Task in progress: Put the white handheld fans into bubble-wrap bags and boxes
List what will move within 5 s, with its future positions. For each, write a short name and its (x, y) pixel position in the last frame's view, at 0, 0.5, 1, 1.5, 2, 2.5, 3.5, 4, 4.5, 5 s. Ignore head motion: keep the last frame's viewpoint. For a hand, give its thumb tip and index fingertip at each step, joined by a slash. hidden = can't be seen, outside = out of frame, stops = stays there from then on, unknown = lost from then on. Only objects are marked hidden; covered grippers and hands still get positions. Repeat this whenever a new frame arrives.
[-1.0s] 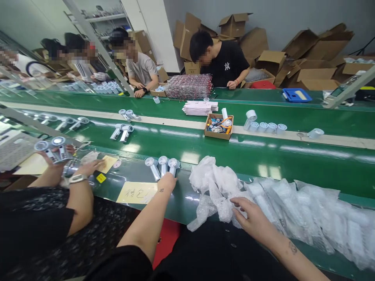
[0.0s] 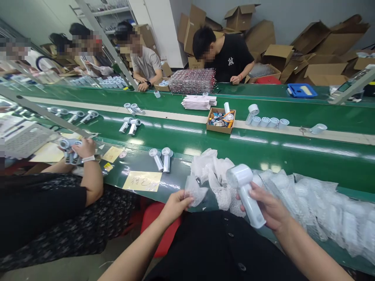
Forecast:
white handheld fan: (246, 194) (249, 211) (280, 217) (301, 237) (275, 222) (284, 223) (300, 236) (295, 213) (304, 201) (309, 193)
bubble-wrap bag: (195, 191) (241, 194) (314, 202) (312, 192) (282, 187) (278, 194) (305, 224) (300, 217) (306, 204) (309, 196)
left hand: (195, 199)/(194, 202) (221, 178)/(221, 180) (254, 188)/(258, 188) (268, 209)/(282, 213) (267, 195)/(267, 200) (262, 195)/(260, 192) (277, 211)/(276, 216) (325, 263)/outside (178, 164)/(178, 166) (174, 158)/(173, 163)
right hand: (247, 191)/(239, 183) (244, 205)/(235, 193) (278, 208)/(264, 193) (290, 219)/(282, 204) (267, 210)/(272, 195) (286, 205)/(277, 209) (310, 238)/(320, 250) (315, 213)/(296, 221) unknown

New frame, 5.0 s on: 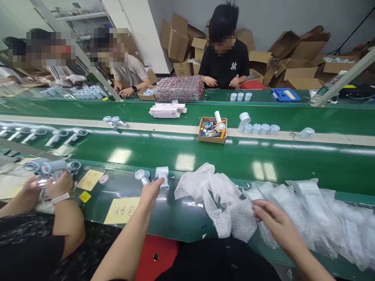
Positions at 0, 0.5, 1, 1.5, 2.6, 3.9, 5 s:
white handheld fan: (162, 176) (212, 208) (210, 227) (225, 229) (236, 210) (268, 242) outside
bubble-wrap bag: (187, 186) (189, 186) (178, 189) (186, 196) (197, 157) (235, 188) outside
left hand: (166, 180)/(165, 187) (181, 198)/(183, 196) (168, 202)/(173, 203) (179, 200)/(180, 195) (193, 155)/(189, 154) (223, 194)/(225, 195) (273, 257)/(273, 262)
right hand: (255, 205)/(253, 201) (214, 202)/(213, 195) (214, 218)/(208, 208) (223, 218)/(221, 210) (235, 209)/(229, 200) (251, 230)/(242, 217) outside

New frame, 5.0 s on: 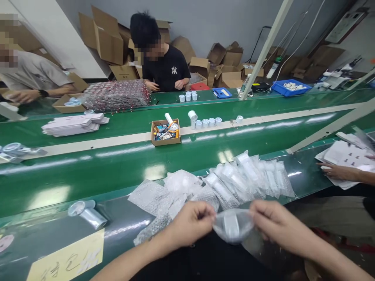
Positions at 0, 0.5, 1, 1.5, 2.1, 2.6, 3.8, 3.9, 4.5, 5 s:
white handheld fan: (232, 226) (221, 208) (242, 171) hidden hidden hidden hidden hidden hidden hidden
white handheld fan: hidden hidden (98, 211) (98, 211) (149, 198) (183, 191) (227, 217) (234, 222) (250, 185) (258, 169)
white handheld fan: hidden hidden (83, 216) (83, 216) (83, 216) (83, 216) (83, 216) (83, 216) (80, 217) (91, 204)
bubble-wrap bag: (233, 225) (239, 226) (244, 174) hidden hidden hidden hidden hidden hidden hidden
bubble-wrap bag: hidden hidden hidden (163, 203) (179, 173) (180, 169) (236, 226) (244, 231) (255, 191) (259, 174)
left hand: (214, 222)/(215, 226) (226, 247)/(231, 253) (149, 245)/(150, 239) (124, 212)/(124, 207) (139, 210)/(147, 208) (180, 202)/(174, 211) (225, 229)/(225, 239) (239, 241)/(238, 252) (94, 221)/(99, 222) (104, 204)/(102, 215)
right hand: (244, 221)/(257, 236) (235, 208)/(222, 193) (240, 176)/(242, 167) (167, 195)/(167, 189) (176, 167)/(179, 170) (178, 184)/(182, 170) (249, 213)/(248, 224) (254, 199)/(244, 211) unknown

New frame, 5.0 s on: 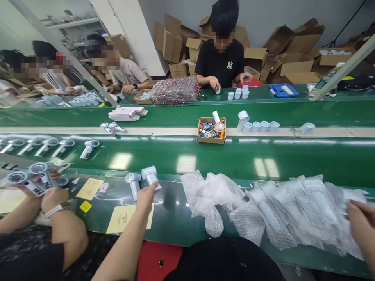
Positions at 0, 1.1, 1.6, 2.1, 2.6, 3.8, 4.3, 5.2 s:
white handheld fan: (134, 184) (134, 184) (134, 184) (134, 184) (134, 184) hidden (245, 212) (245, 246)
white handheld fan: (151, 178) (239, 213) (246, 234) (262, 248) (264, 244) (322, 200) stops
bubble-wrap bag: (192, 190) (185, 191) (224, 195) (236, 191) (252, 200) (322, 204) stops
bubble-wrap bag: hidden (208, 212) (208, 212) (208, 212) (208, 212) (208, 212) (208, 212) (221, 207)
left hand: (159, 182)/(157, 190) (187, 192)/(185, 194) (223, 200)/(224, 203) (236, 223)/(246, 227) (244, 235)/(250, 240) unknown
right hand: (330, 204)/(326, 200) (235, 213)/(228, 198) (240, 228)/(236, 211) (258, 226)/(257, 219) (263, 226)/(266, 228) (257, 202)/(267, 189) (239, 202)/(237, 201) (240, 243)/(230, 225)

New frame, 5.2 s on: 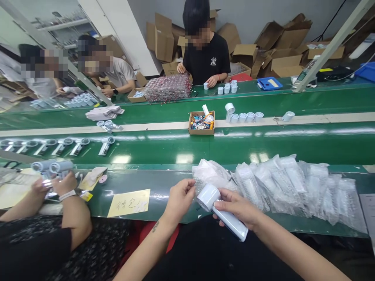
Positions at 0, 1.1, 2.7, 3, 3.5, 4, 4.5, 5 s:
white handheld fan: (223, 212) (237, 212) (306, 159) (337, 125) (302, 123) (301, 127) (306, 128) (312, 129)
bubble-wrap bag: (202, 181) (218, 180) (293, 160) (320, 128) (295, 124) (297, 126) (304, 128) (312, 129)
small white cardboard box: (369, 215) (369, 215) outside (338, 138) (284, 139) (292, 137) (303, 133) (310, 132)
bubble-wrapped white fan: hidden hidden hidden hidden hidden hidden (343, 198) (322, 187)
left hand: (197, 189)/(198, 183) (213, 203)/(218, 207) (282, 147)/(266, 150) (311, 121)/(287, 120) (281, 128)/(275, 127) (285, 139)/(291, 136) (296, 134)/(293, 136) (330, 213)/(336, 215)
right hand: (213, 203)/(209, 194) (228, 194)/(230, 188) outside (329, 152)/(329, 150) (281, 145)/(281, 139) (287, 142)/(289, 133) outside outside

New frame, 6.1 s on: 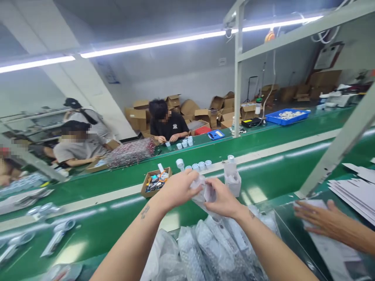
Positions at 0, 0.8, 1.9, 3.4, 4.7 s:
small white cardboard box: (205, 197) (203, 189) (221, 182) stops
small white cardboard box: (325, 238) (325, 238) (315, 228) (288, 216) (185, 195)
bubble-wrapped white fan: (198, 188) (204, 175) (221, 180) stops
bubble-wrapped white fan: hidden hidden (276, 237) (279, 216) (185, 193)
left hand: (201, 188)/(196, 186) (202, 181)/(202, 176) (282, 253)/(293, 256) (280, 233)/(282, 228) (125, 251)/(124, 259)

